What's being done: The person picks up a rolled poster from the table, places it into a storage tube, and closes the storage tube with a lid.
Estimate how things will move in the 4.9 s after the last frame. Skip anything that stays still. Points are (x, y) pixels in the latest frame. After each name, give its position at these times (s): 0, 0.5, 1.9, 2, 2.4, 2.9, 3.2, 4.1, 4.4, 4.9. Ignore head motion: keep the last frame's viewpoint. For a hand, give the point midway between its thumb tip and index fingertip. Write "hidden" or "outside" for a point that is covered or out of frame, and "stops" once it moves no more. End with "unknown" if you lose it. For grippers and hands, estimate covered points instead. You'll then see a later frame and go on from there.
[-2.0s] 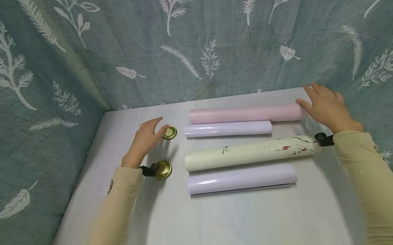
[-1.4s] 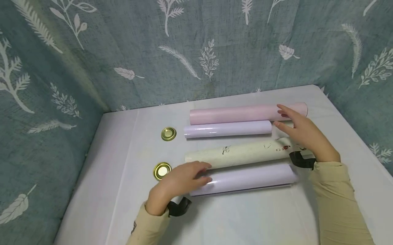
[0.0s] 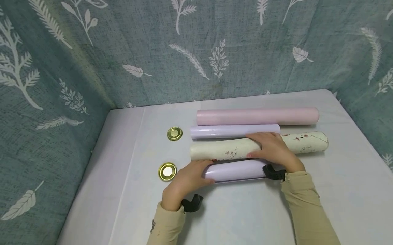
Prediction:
rolled lavender poster: (242, 170) (238, 170) (217, 168) (216, 168) (215, 169) (205, 171) (203, 173) (195, 173) (187, 170) (173, 156)
cream floral storage tube: (259, 147) (259, 147) (261, 148) (262, 149) (261, 150) (262, 150) (263, 151) (265, 152) (265, 152) (268, 152)
left hand: (209, 172) (202, 170) (172, 160) (171, 160) (170, 159) (160, 155) (160, 153) (153, 150) (144, 150) (127, 150)

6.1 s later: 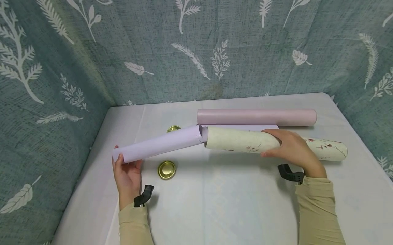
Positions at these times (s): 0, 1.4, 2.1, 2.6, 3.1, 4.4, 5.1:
rolled lavender poster: (160, 145) (163, 151) (168, 153) (169, 153) (171, 153) stops
cream floral storage tube: (274, 144) (273, 150) (271, 152) stops
left hand: (115, 150) (119, 150) (125, 148) (125, 148) (127, 148) (136, 148) (139, 148)
right hand: (256, 142) (251, 148) (247, 152) (247, 151) (246, 150) stops

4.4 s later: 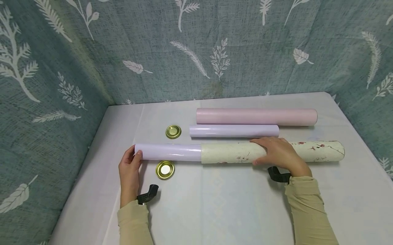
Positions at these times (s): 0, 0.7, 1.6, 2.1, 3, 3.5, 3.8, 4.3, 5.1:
rolled lavender poster: (173, 152) (172, 153) (174, 153) (175, 153) (177, 153) (179, 154) (179, 154) (181, 154) (183, 154)
left hand: (134, 147) (137, 148) (144, 147) (147, 148) (153, 148) (156, 148) (158, 150) (163, 152) (167, 152)

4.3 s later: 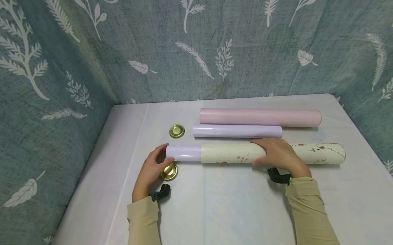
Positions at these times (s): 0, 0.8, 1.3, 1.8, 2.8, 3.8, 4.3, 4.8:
rolled lavender poster: (185, 153) (187, 153) (187, 153) (188, 152) (191, 153) (192, 153) stops
left hand: (166, 151) (171, 151) (172, 150) (174, 151) (178, 151) (182, 152) stops

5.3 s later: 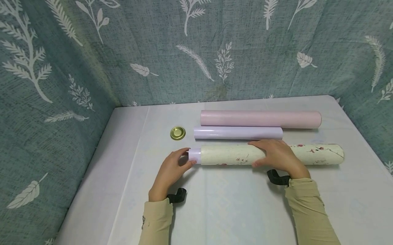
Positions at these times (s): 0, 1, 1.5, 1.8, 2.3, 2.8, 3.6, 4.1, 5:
left hand: (188, 155) (192, 156) (194, 157) (196, 157) (196, 156) (197, 156) (200, 157) (199, 157) (174, 151)

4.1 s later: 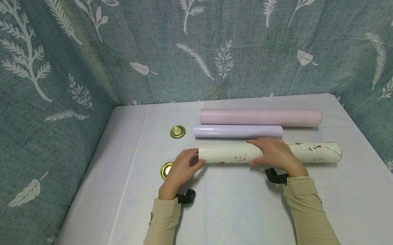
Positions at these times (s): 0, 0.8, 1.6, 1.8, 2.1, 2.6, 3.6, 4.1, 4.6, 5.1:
gold metal lid: (166, 170) (166, 170) (173, 175) (172, 172) (175, 164) (176, 161) (172, 157) (176, 154) (183, 154) (193, 156)
left hand: (199, 156) (174, 150) (167, 166) (166, 163) (165, 158) (171, 155) (175, 154) (176, 151) (181, 150) (189, 153)

